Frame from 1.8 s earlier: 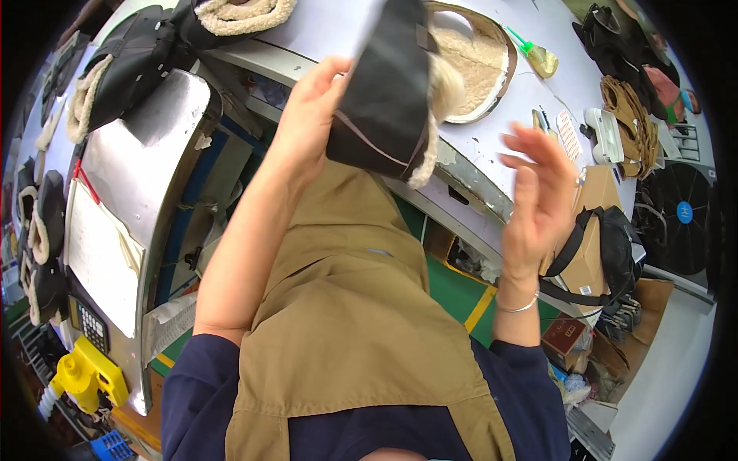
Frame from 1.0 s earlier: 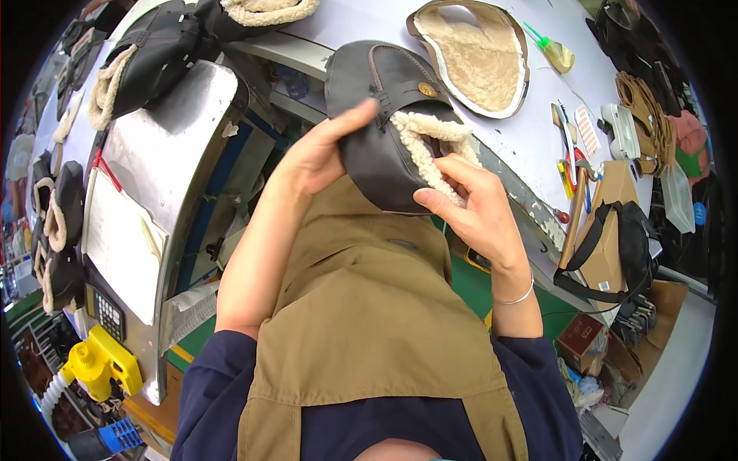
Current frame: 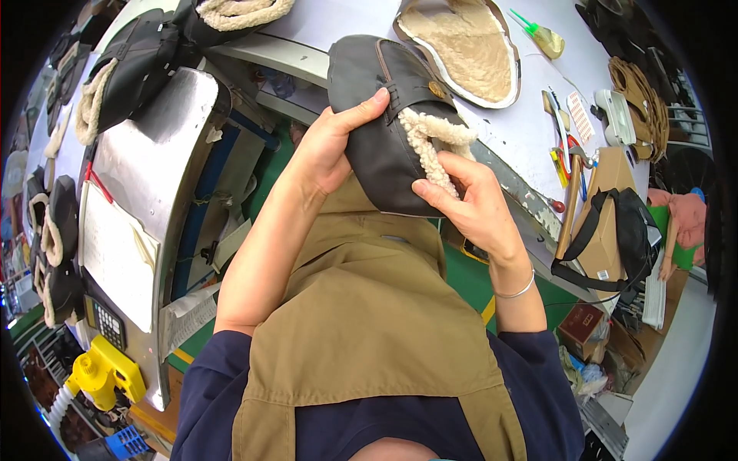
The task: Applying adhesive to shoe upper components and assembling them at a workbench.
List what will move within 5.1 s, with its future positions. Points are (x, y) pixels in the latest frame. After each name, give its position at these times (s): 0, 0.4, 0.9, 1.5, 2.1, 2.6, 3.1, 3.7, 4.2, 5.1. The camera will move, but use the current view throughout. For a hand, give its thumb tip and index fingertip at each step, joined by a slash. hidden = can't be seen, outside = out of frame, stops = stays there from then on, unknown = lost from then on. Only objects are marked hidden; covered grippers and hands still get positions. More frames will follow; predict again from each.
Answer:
black leather shoe upper with fleece lining: (394, 124) (404, 129) (407, 127) (410, 125) (394, 131) (390, 109) (373, 97) (369, 97) (378, 100) (425, 14)
left hand: (382, 90)/(395, 88) (402, 106)/(404, 105) (414, 104)/(411, 108) (420, 108)/(412, 108) (373, 79)/(377, 93) (368, 104)/(386, 114) (366, 123)/(366, 113) (348, 115)/(358, 113) (377, 130)/(376, 124) (390, 43)/(391, 39)
right hand: (417, 183)/(441, 189) (417, 178)/(434, 183) (407, 174)/(414, 174) (423, 156)/(416, 161) (396, 175)/(407, 178) (407, 123)/(411, 143) (390, 104)/(394, 128) (395, 95)/(391, 128) (399, 103)/(386, 109) (502, 71)/(496, 61)

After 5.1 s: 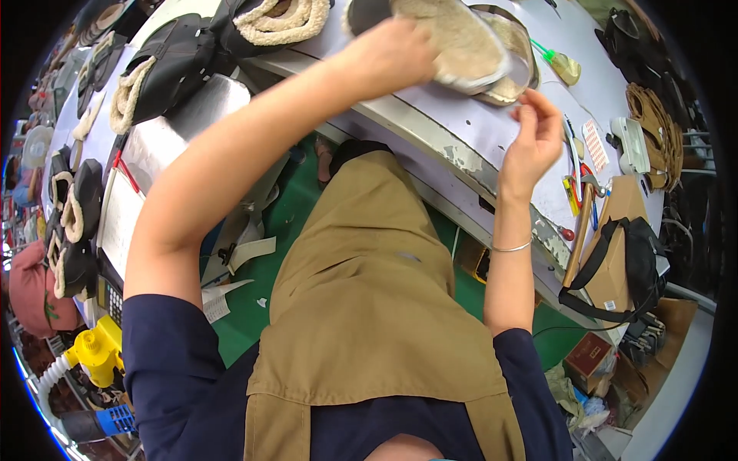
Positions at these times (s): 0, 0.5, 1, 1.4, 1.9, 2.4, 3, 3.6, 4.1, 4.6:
black leather shoe upper with fleece lining: (444, 40) (415, 63) (415, 63) (415, 63) (413, 64) (415, 64) (416, 58) (411, 64) (410, 63) (418, 59)
left hand: (411, 68)/(412, 64) (370, 126)/(374, 110) (359, 134)/(388, 104) (361, 135)/(395, 105) (368, 138)/(404, 111) (365, 140)/(406, 111) (352, 62)/(329, 35) (341, 100)/(336, 75) (343, 88)/(342, 78) (361, 57)/(333, 22)
right hand: (515, 98)/(510, 88) (419, 107)/(403, 92) (416, 120)/(400, 109) (437, 120)/(421, 107) (449, 113)/(440, 103) (444, 120)/(430, 115) (418, 109)/(409, 106) (387, 114)/(369, 100) stops

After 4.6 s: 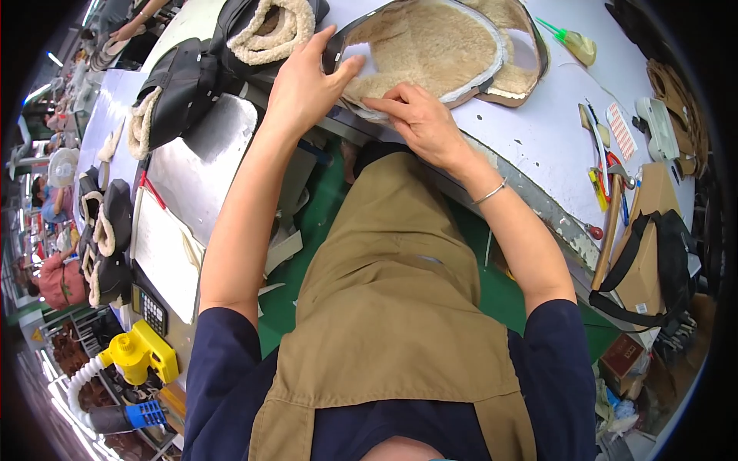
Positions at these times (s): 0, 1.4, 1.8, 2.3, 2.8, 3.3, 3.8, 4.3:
left hand: (357, 61)/(326, 30) (333, 90)/(332, 45) (349, 100)/(357, 35) (369, 118)/(374, 111) (366, 99)/(367, 90) (391, 112)/(394, 105) (387, 112)/(391, 94) (399, 102)/(403, 94)
right hand: (396, 117)/(369, 102) (470, 142)/(461, 129) (430, 118)/(421, 108) (410, 145)/(400, 129) (407, 144)/(397, 123) (410, 146)/(401, 124) (414, 145)/(405, 123) (417, 142)/(411, 117)

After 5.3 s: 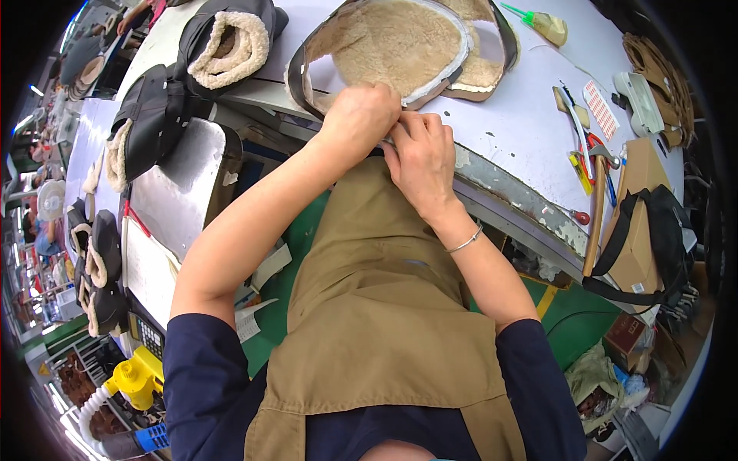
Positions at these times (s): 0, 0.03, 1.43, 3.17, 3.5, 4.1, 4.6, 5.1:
black leather shoe upper with fleece lining: (381, 58) (381, 58) (379, 64) (385, 65) (386, 66) (407, 53) (390, 52) (316, 92)
black leather shoe upper with fleece lining: (488, 52) (488, 52) (488, 52) (488, 52) (488, 52) (488, 52) (480, 20) (417, 101)
left hand: (382, 113)/(382, 107) (381, 111)/(380, 105) (366, 137)/(375, 118) (334, 140)/(334, 134) (334, 140)/(334, 133) (332, 105)/(333, 102) (317, 133)/(334, 112) (310, 144)/(322, 124)
right hand: (391, 146)/(390, 124) (390, 146)/(390, 122) (427, 121)/(401, 115) (415, 127)/(389, 116) (412, 129)/(385, 122) (395, 106)/(371, 92) (391, 114)/(366, 101) (394, 114)/(371, 102)

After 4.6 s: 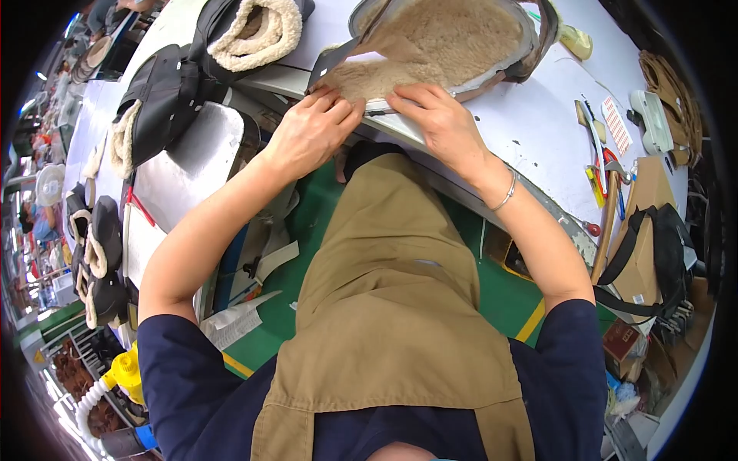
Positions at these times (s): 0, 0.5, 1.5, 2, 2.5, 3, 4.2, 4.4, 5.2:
black leather shoe upper with fleece lining: (424, 51) (344, 84) (376, 93) (416, 97) (493, 64) (531, 87) (517, 114) (525, 105) (543, 125)
black leather shoe upper with fleece lining: (540, 40) (463, 107) (488, 107) (527, 104) (473, 65) (421, 38) (421, 38) (421, 38) (482, 114)
left hand: (341, 127)/(361, 106) (334, 137)/(347, 118) (359, 94)/(337, 56) (362, 107)/(368, 52) (482, 146)/(503, 157) (474, 118)/(507, 112) (470, 153)/(507, 149) (427, 153)/(466, 146) (466, 182)/(467, 129)
right hand: (419, 114)/(395, 98) (424, 114)/(401, 100) (388, 139)/(364, 114) (549, 137)/(532, 120) (483, 159)/(483, 137) (558, 178)/(551, 155) (544, 217)/(537, 197) (555, 190)/(553, 179) (545, 192)/(505, 146)

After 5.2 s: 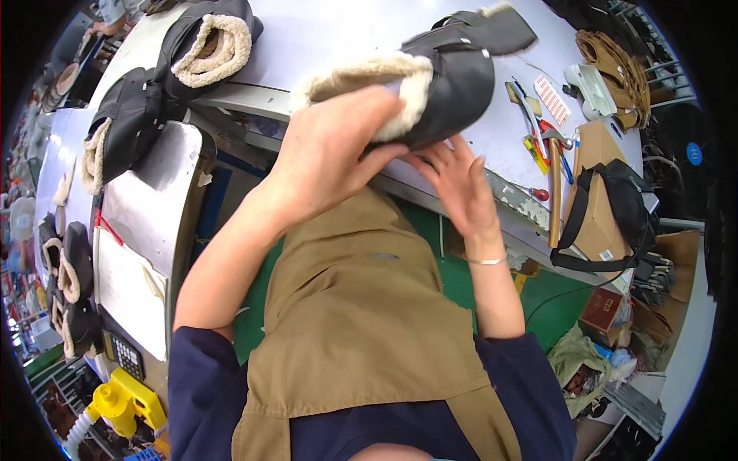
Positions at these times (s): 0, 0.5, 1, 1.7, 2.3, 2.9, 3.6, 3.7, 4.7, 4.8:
black leather shoe upper with fleece lining: (409, 98) (350, 130) (351, 136) (344, 135) (361, 128) (356, 139) (359, 140) (355, 141) (348, 148) (346, 150)
left hand: (399, 153)/(392, 107) (381, 137)/(375, 134) (359, 212)/(354, 193) (342, 190)/(334, 176) (362, 184)/(356, 160) (363, 197)/(354, 185) (360, 187)/(358, 164) (350, 184)/(349, 163) (349, 210)/(346, 190) (346, 210)/(344, 189)
right hand: (478, 154)/(436, 124) (392, 119)/(378, 118) (396, 106)/(385, 107) (404, 91)/(385, 97) (431, 121)/(388, 111) (393, 162)/(377, 157) (378, 180)/(372, 154) (378, 183)/(375, 154) (364, 151)/(355, 139) (372, 151)/(359, 141)

